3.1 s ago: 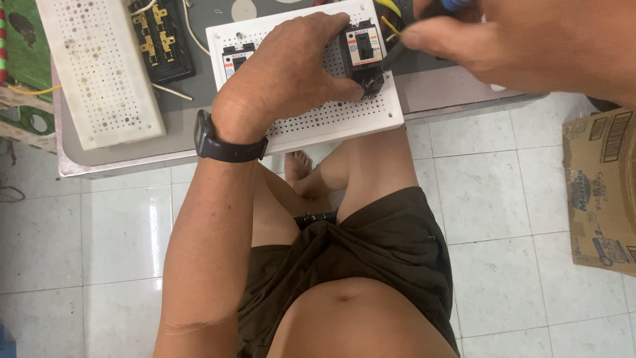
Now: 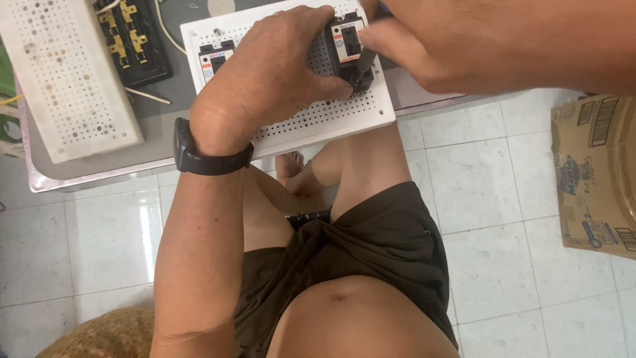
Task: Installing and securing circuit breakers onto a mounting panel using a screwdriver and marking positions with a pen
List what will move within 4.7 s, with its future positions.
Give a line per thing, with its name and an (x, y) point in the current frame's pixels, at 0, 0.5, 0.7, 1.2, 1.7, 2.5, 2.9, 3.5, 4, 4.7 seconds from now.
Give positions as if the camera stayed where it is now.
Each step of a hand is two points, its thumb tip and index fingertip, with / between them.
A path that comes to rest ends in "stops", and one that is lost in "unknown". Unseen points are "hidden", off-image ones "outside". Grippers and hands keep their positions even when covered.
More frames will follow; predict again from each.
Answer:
blue and black screwdriver: hidden (375, 20) (387, 27) (423, 47) (407, 47) (402, 52) (402, 55) (405, 52) (392, 62) (385, 51)
left hand: (344, 90)/(328, 47) (343, 87)/(326, 52) (344, 89)/(329, 48) (339, 91)/(326, 52) (342, 90)/(328, 45) (342, 92)/(327, 48) (342, 92)/(330, 44) (344, 91)/(330, 47) (350, 87)/(332, 52) (197, 86)/(197, 42)

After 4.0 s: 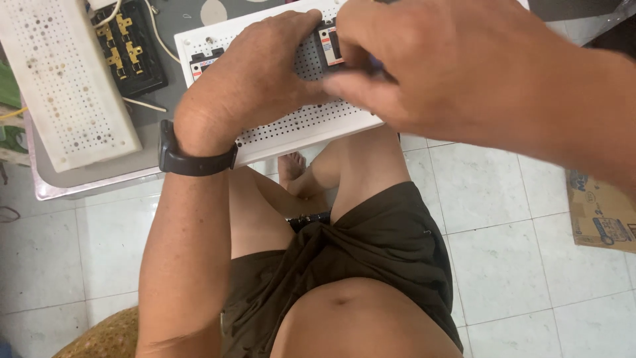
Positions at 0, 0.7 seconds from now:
left hand: (338, 89)/(319, 56) (189, 94)/(186, 52)
right hand: (341, 69)/(379, 63) (358, 59)/(354, 33)

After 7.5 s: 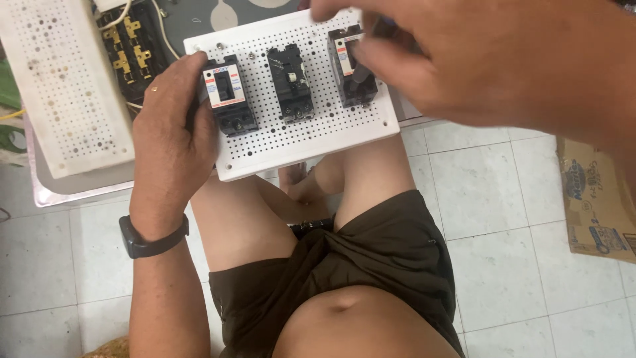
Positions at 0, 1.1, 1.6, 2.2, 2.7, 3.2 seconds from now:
right hand: (365, 46)/(326, 18) (369, 63)/(383, 47) (346, 37)/(353, 28) (363, 58)/(328, 24) (388, 28)/(389, 21) (398, 6)/(375, 1)

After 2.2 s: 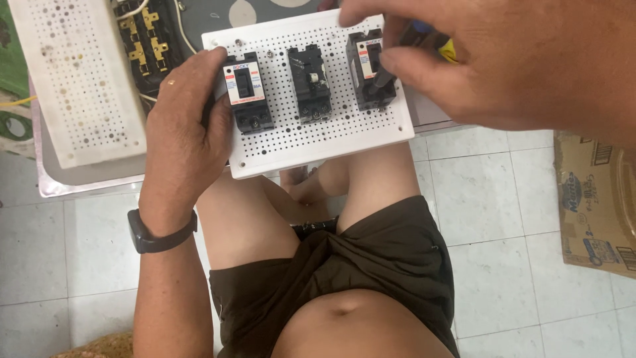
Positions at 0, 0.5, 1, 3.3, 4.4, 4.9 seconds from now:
right hand: (389, 57)/(355, 23) (414, 29)/(416, 23) (427, 8)/(404, 1) (383, 50)/(373, 27) unknown

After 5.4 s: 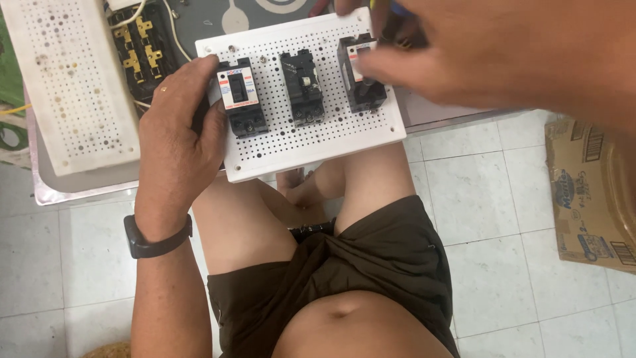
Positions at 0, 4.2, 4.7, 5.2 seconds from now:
right hand: (357, 66)/(353, 26) (355, 26)/(367, 20) unknown

